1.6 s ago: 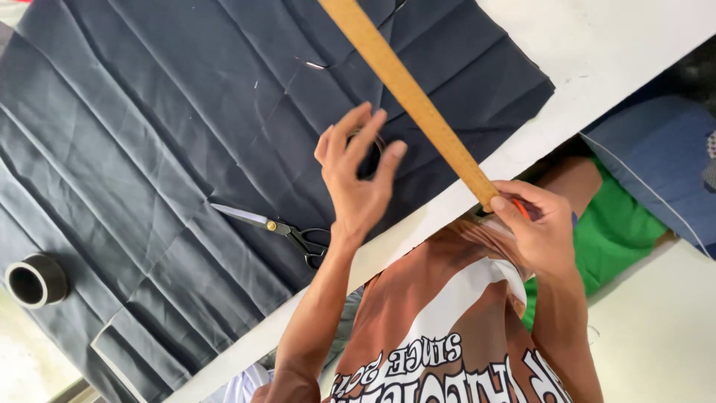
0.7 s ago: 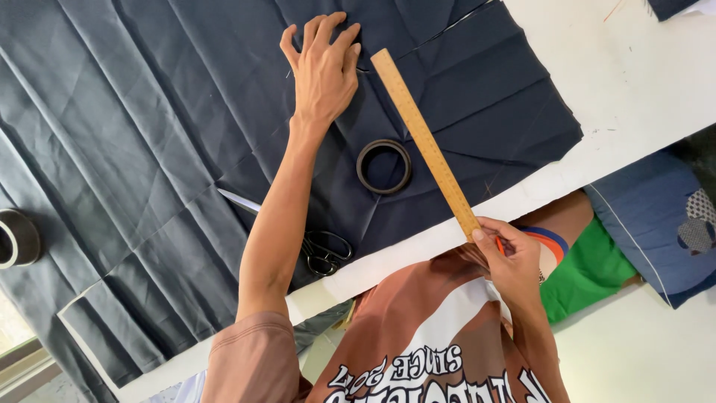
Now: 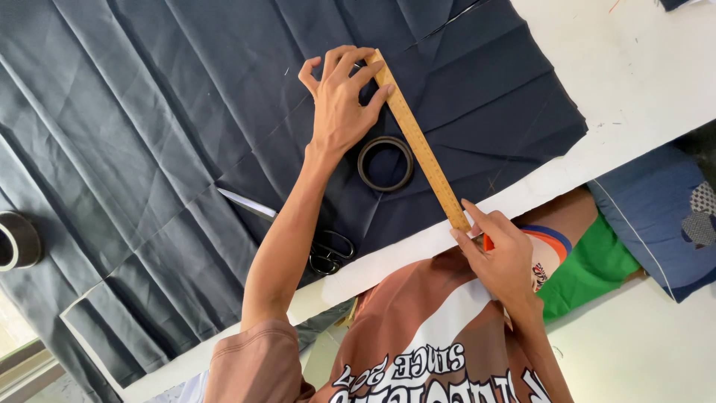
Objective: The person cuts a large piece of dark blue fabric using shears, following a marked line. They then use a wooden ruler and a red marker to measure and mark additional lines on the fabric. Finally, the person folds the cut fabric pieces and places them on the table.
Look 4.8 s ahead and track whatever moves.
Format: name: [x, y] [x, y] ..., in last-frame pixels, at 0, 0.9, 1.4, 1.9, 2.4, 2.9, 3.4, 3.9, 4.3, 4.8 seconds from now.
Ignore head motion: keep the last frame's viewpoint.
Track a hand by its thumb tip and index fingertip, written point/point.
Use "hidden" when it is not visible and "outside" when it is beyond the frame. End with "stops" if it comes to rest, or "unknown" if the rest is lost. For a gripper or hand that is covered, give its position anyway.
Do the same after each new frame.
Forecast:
red tailor's chalk marker: [488, 242] [488, 242] [532, 210] [577, 37] [539, 15] [536, 4] [538, 4] [463, 41] [438, 49] [410, 59]
narrow cut dark blue fabric panel: [330, 207] [330, 207] [330, 207] [330, 207] [258, 215] [258, 212] [258, 216] [258, 219] [260, 221] [254, 220]
left hand: [391, 84]/[384, 70] [399, 96]/[384, 75] [396, 95]/[379, 79] [397, 108]/[378, 77] [393, 108]/[376, 78] stops
right hand: [456, 230]/[464, 204] [456, 229]/[460, 207] [511, 201]/[510, 178] [588, 25]/[588, 37] [547, 1]/[550, 13] outside/[546, 5] outside/[541, 18] [459, 60]/[455, 59] [449, 62]/[429, 63] [411, 71]/[417, 60]

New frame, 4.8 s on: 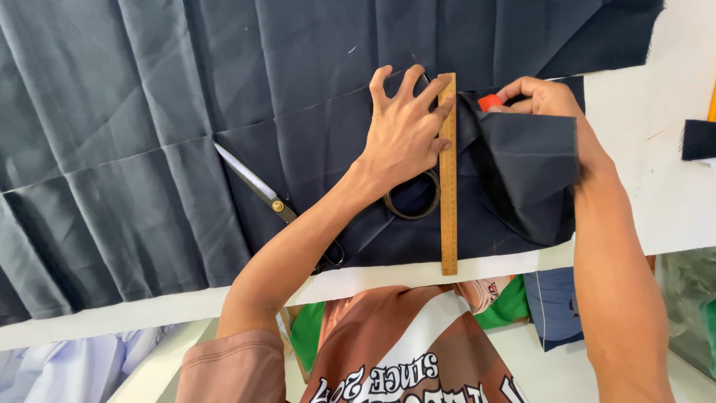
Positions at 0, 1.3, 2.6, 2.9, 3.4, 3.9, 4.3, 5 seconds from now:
wooden ruler: [449, 174] [447, 172] [448, 172] [447, 172] [448, 183] [633, 158] [646, 126] [647, 123]
red tailor's chalk marker: [490, 103] [480, 99] [479, 75] [673, 68] [472, 244] [597, 257] [633, 210] [627, 216]
left hand: [444, 140]/[445, 101] [442, 140]/[441, 100] [444, 142]/[434, 118] [436, 137]/[432, 116] [451, 135]/[468, 110] [470, 306]/[475, 309] [504, 315]/[496, 316] [381, 223]/[383, 204]
right hand: [487, 116]/[494, 107] [473, 105]/[468, 90] [481, 73]/[484, 58] [658, 87]/[670, 71] [434, 241]/[465, 243] [595, 237]/[595, 246] [627, 190]/[656, 192] [426, 231]/[416, 168]

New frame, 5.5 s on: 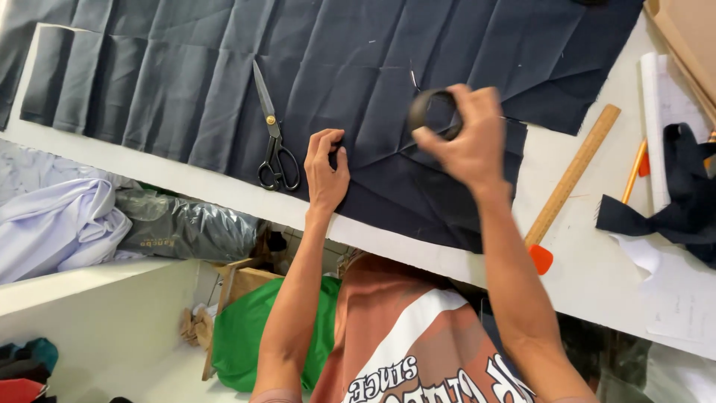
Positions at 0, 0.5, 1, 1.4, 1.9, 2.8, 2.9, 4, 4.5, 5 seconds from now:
thin black ring weight: [436, 116] [563, 102] stops
black-handled tailor's shears: [272, 122] [272, 122] [272, 122] [292, 89] [480, 59] [455, 57] stops
narrow cut dark blue fabric panel: [263, 123] [263, 123] [247, 122] [231, 110] [240, 124] [270, 134] [270, 137] [355, 153] [333, 161] [298, 174]
left hand: [340, 146]/[343, 131] [338, 150]/[346, 144] [350, 169]/[351, 158] [348, 182]/[349, 164] [363, 200]/[349, 157] [351, 182]/[347, 160] [345, 179]/[339, 157] [334, 168]/[327, 149] [286, 158]/[276, 145] [171, 158]/[167, 150]
right hand: [413, 136]/[445, 93] [530, 108]/[590, 85] [262, 136]/[280, 115] [292, 99]/[297, 83] [483, 64]/[489, 44] [508, 195]/[521, 206] [505, 197]/[522, 206] [628, 227]/[660, 220] unknown

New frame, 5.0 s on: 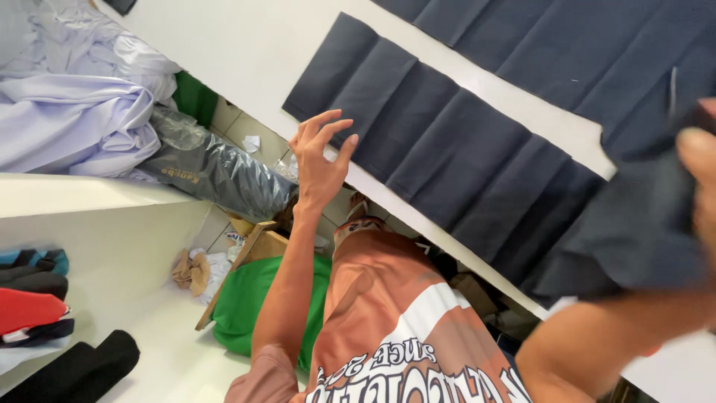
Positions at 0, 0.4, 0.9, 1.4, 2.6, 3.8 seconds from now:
narrow cut dark blue fabric panel: [537, 218] [421, 139] [435, 137] [422, 143] [476, 179] [487, 186]
left hand: [355, 137]/[353, 126] [311, 112]/[305, 104] [330, 102]/[324, 96] [290, 129]/[272, 118] [387, 135]/[376, 132] [482, 190]/[482, 160]
right hand: [686, 139]/[695, 108] [444, 119]/[449, 106] [533, 214]/[555, 220] [532, 203]/[540, 206] [576, 200]/[592, 202] [488, 207]/[531, 200]

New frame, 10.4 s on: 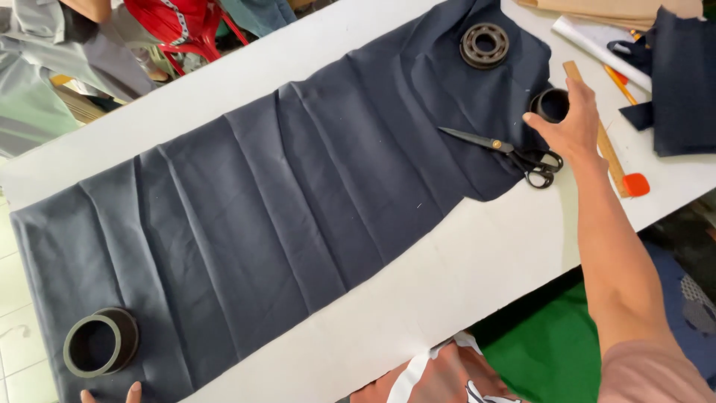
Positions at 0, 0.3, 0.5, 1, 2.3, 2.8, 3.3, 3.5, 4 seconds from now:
thin black ring weight: [550, 107] [556, 106] [557, 107] [575, 122] hidden hidden hidden [594, 53] [594, 53]
large dark blue fabric sheet: [291, 195] [295, 196] [296, 194] [325, 184] stops
right hand: [528, 116]/[569, 80] [529, 116]/[551, 91] [538, 111]/[559, 89] [555, 125]/[577, 104] unknown

